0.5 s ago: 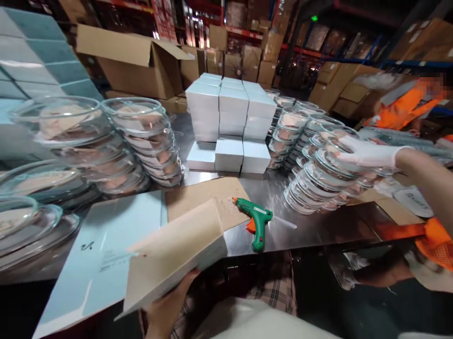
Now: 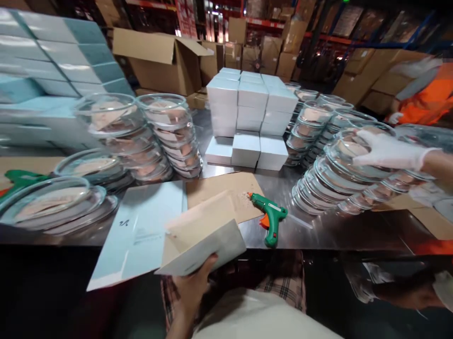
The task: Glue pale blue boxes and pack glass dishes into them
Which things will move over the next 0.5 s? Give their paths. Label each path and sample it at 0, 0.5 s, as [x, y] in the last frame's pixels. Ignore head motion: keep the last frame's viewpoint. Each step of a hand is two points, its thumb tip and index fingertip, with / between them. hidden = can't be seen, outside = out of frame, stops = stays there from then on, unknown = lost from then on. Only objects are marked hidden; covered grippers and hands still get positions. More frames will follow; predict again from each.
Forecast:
pale blue cardboard box: [202, 239] [226, 210]
plastic-wrapped glass dish: [322, 168] [266, 195]
left hand: [211, 251]/[196, 247] [223, 244]/[191, 207]

